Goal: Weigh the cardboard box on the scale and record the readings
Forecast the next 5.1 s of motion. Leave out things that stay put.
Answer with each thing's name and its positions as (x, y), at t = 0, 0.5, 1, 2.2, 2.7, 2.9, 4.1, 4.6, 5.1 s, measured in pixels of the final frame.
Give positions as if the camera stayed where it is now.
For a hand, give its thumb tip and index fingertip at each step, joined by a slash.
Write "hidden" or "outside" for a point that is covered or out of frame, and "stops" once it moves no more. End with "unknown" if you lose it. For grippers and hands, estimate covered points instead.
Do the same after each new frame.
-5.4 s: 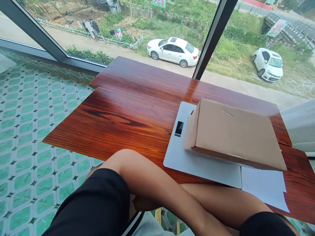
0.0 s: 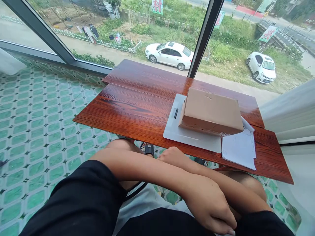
brown cardboard box: (212, 113) (212, 113) (212, 113) (213, 113) (214, 113) (214, 114) (203, 103) (169, 90) (147, 86)

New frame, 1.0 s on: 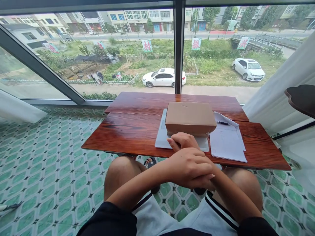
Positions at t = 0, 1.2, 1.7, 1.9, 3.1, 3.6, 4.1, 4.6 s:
brown cardboard box: (190, 119) (190, 117) (190, 117) (190, 117) (173, 111) (148, 108) (132, 109) (127, 110)
left hand: (211, 176)/(206, 178) (172, 119)/(168, 110) (172, 119)/(168, 111) (172, 119)/(169, 111) (156, 114)/(152, 104) (133, 109)/(130, 100) (119, 109)/(116, 101) (117, 110)/(112, 104)
right hand: (173, 136)/(180, 144) (212, 118)/(211, 114) (212, 118)/(211, 113) (212, 117)/(211, 113) (201, 109)/(201, 104) (175, 103)/(177, 100) (158, 106)/(164, 103) (151, 109)/(161, 105)

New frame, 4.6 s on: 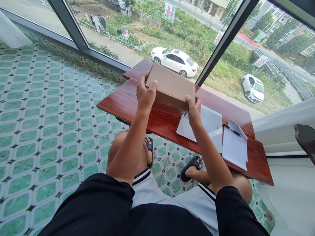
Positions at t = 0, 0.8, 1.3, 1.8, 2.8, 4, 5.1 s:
brown cardboard box: (171, 88) (168, 92) (165, 94) (163, 94) (150, 92) stops
black pen: (232, 129) (232, 129) (232, 129) (232, 129) (232, 129) (225, 127) (242, 137)
left hand: (156, 82)/(151, 73) (152, 86)/(150, 77) (149, 88)/(147, 80) (150, 88)/(146, 79) (214, 132)/(232, 130) (236, 164)/(234, 166) (238, 170)/(235, 172)
right hand: (188, 95)/(193, 95) (184, 98)/(189, 98) (180, 97)/(187, 96) (178, 97)/(186, 95) (240, 126)/(236, 124) (233, 131)/(232, 131) (229, 129)/(230, 134)

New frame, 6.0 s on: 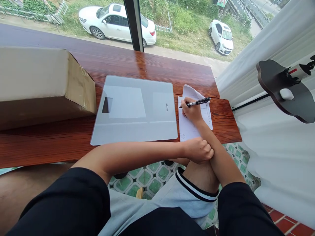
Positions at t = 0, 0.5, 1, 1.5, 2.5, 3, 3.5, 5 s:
black pen: (196, 103) (196, 103) (197, 102) (196, 101) (197, 103) (195, 110) (193, 106) (192, 102)
left hand: (208, 154)/(203, 153) (208, 154)/(203, 153) (208, 154)/(203, 153) (208, 154)/(203, 153) (208, 154)/(203, 153) (208, 155)/(203, 154) (208, 153)/(205, 153) (203, 157)/(198, 158)
right hand: (181, 101)/(184, 108) (181, 101)/(184, 109) (182, 100)/(185, 108) (182, 102)/(185, 109) (182, 100)/(184, 108) (181, 102)/(185, 109) (190, 98)/(192, 96) (189, 97)/(189, 104)

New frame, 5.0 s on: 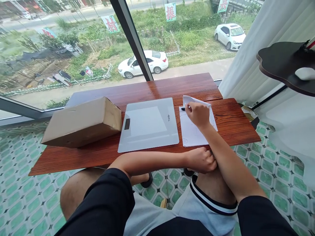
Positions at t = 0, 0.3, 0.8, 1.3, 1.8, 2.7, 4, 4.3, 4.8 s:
brown cardboard box: (83, 123) (83, 123) (83, 123) (83, 123) (83, 123) (83, 123) (84, 122) (83, 123) (73, 122)
black pen: (186, 109) (185, 108) (184, 108) (194, 109) stops
left hand: (212, 162)/(208, 163) (207, 160)/(202, 162) (172, 145)/(172, 146) (123, 128)/(122, 134) (97, 129)/(102, 135) (20, 133)/(37, 127) (56, 130)/(54, 127) (56, 130)/(52, 127) (46, 132)/(38, 126)
right hand: (187, 105)/(189, 111) (185, 105)/(186, 111) (181, 105)/(183, 112) (184, 104)/(187, 111) (182, 107)/(186, 112) (117, 116)/(120, 112) (101, 117)/(115, 104) (97, 118)/(115, 104) (90, 121)/(110, 106)

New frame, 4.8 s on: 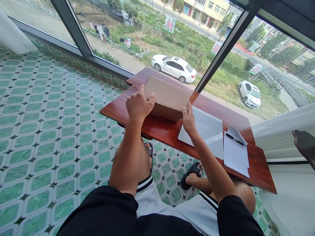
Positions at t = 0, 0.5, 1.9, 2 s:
brown cardboard box: (166, 98) (170, 92) (211, 107) (214, 110)
left hand: (153, 95)/(143, 85) (153, 89)/(146, 79) (190, 107)/(189, 96) (192, 109)/(191, 98)
right hand: (184, 107)/(188, 101) (185, 108)/(195, 97) (222, 125)/(230, 113) (225, 127)/(232, 116)

